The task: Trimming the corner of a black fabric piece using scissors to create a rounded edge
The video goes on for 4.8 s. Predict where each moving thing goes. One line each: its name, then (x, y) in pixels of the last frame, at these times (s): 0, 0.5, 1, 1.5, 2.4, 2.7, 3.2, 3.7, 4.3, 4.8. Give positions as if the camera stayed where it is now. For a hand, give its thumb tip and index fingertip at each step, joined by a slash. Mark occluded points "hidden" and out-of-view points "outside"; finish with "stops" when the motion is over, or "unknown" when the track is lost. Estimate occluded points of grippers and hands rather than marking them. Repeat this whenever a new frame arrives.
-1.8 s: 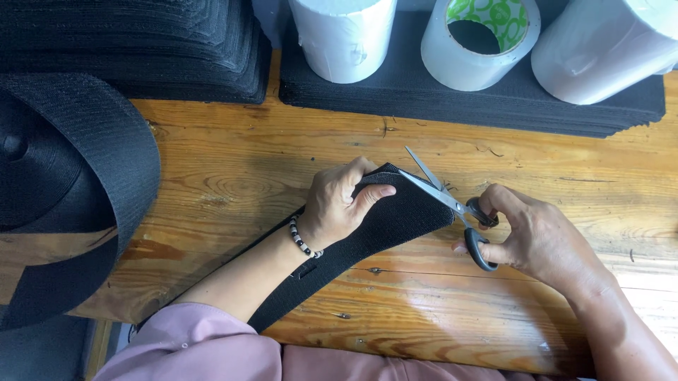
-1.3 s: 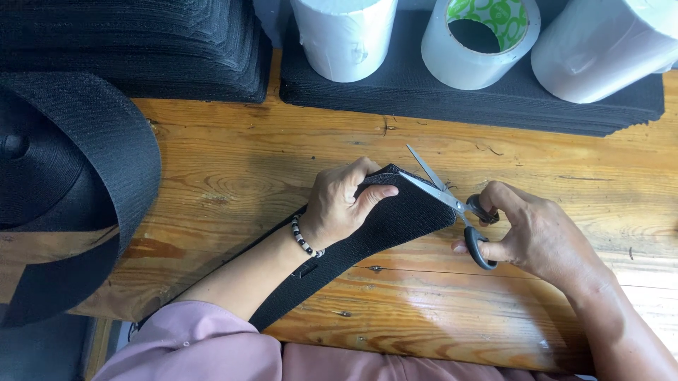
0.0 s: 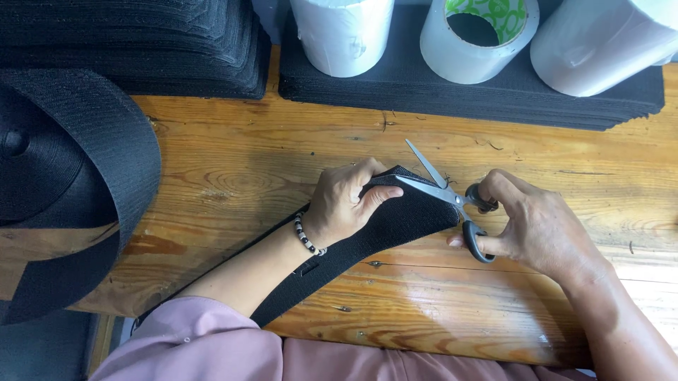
left hand: (398, 190)/(385, 181) (398, 189)/(385, 179) (400, 193)/(384, 184) (403, 193)/(388, 184) (403, 196)/(387, 187) (403, 194)/(385, 185) (406, 198)/(383, 191) (406, 200)/(384, 192) (406, 199)/(378, 194) (408, 199)/(385, 195)

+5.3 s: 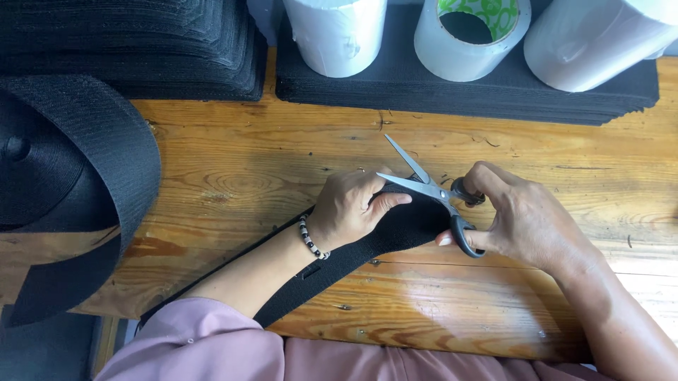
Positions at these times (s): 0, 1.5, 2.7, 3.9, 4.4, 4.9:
black-handled scissors: (443, 195) (441, 192) (542, 157) (551, 159) stops
black fabric strip: (343, 253) (345, 256) (347, 238) (347, 240) (354, 240) (353, 243)
left hand: (406, 198)/(381, 195) (408, 197)/(375, 200) (388, 171)/(362, 172) (400, 174)/(391, 173) (425, 179)/(408, 181) (423, 165)/(419, 176)
right hand: (441, 241)/(472, 200) (442, 231)/(470, 197) (552, 160)/(549, 147) (439, 195)/(431, 194) (452, 186)/(449, 197) (439, 192)/(445, 214)

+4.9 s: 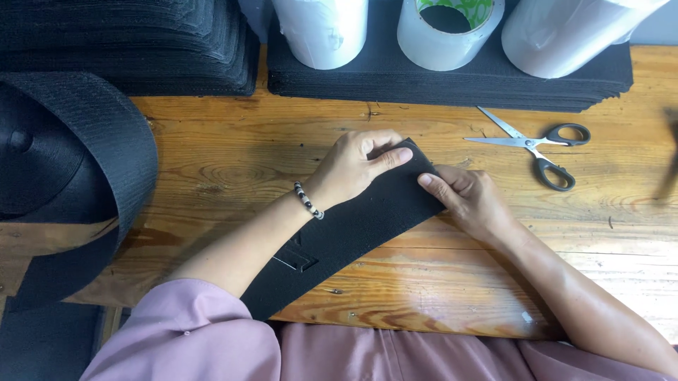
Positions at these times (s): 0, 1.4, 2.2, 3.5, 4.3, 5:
black fabric strip: (343, 228) (334, 227) (332, 224) (332, 217) stops
left hand: (406, 149)/(403, 161) (378, 151)/(368, 143) (365, 148)/(361, 138) (378, 147)/(354, 162) (373, 160)/(368, 152) (371, 154)/(369, 153)
right hand: (425, 178)/(432, 199) (413, 188)/(420, 217) (414, 184)/(409, 213) (421, 179)/(418, 203) (417, 180)/(411, 195) (417, 178)/(411, 203)

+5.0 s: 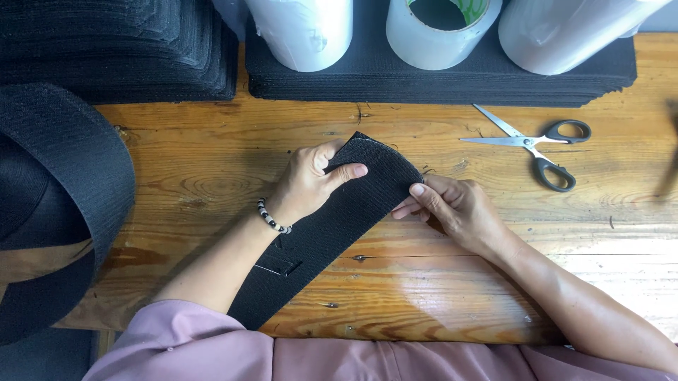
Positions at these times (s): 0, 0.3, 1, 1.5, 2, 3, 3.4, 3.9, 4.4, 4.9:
black-handled scissors: (528, 142) (528, 142) (528, 142) (528, 142) (528, 142) (528, 142) (528, 142) (527, 142) (505, 151) (446, 146)
black fabric strip: (322, 230) (321, 230) (320, 231) (321, 231) (323, 232) (326, 240) (320, 234) (309, 228) (309, 226) (305, 224)
left hand: (361, 163)/(359, 161) (361, 163)/(358, 159) (365, 163)/(361, 161) (365, 166)/(362, 163) (351, 150)/(363, 141) (364, 170)/(364, 165) (350, 164)/(350, 150) (329, 153)/(331, 141) (324, 152)/(325, 146) (319, 149)/(321, 140)
right hand: (411, 186)/(405, 212) (407, 193)/(402, 212) (408, 190)/(401, 209) (415, 181)/(406, 199) (417, 184)/(411, 203) (417, 182)/(410, 199) (486, 153)/(477, 145) (558, 158)/(559, 121) (551, 160)/(542, 143) (496, 177)/(481, 128)

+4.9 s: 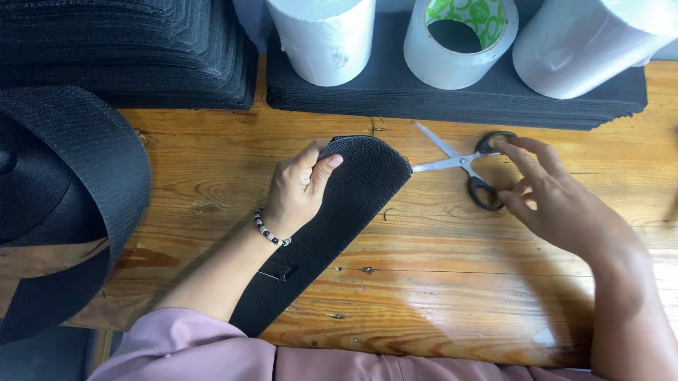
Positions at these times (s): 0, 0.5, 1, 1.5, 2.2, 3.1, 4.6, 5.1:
black-handled scissors: (464, 161) (476, 173) (443, 194) (420, 201) stops
right hand: (509, 194)/(495, 145) (505, 200)/(506, 183) (451, 239)/(442, 226) (425, 233)/(429, 238) (425, 234)/(433, 235) (418, 230)/(426, 231) (420, 233)/(429, 230) (412, 239)/(430, 222)

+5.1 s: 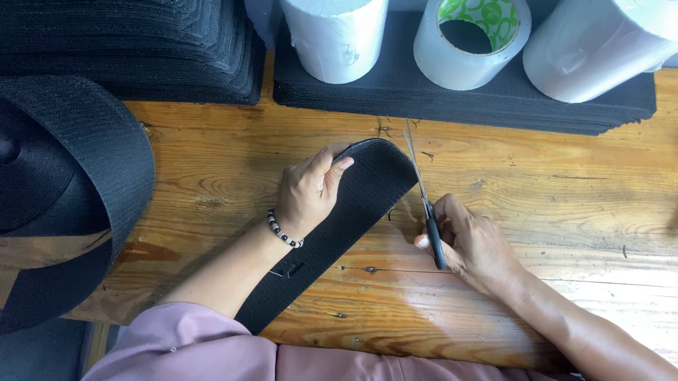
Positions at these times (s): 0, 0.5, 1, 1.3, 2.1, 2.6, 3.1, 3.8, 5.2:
black-handled scissors: (425, 199) (425, 201) (424, 200) (425, 199) (429, 201) (430, 200) (432, 202) (445, 205) (423, 208)
right hand: (415, 240)/(433, 224) (414, 245)/(438, 225) (417, 245)/(440, 225) (419, 245)/(443, 224) (422, 242)/(445, 223) (424, 242)/(447, 226) (428, 240)/(447, 228) (444, 238)/(448, 237) (416, 250)/(433, 232)

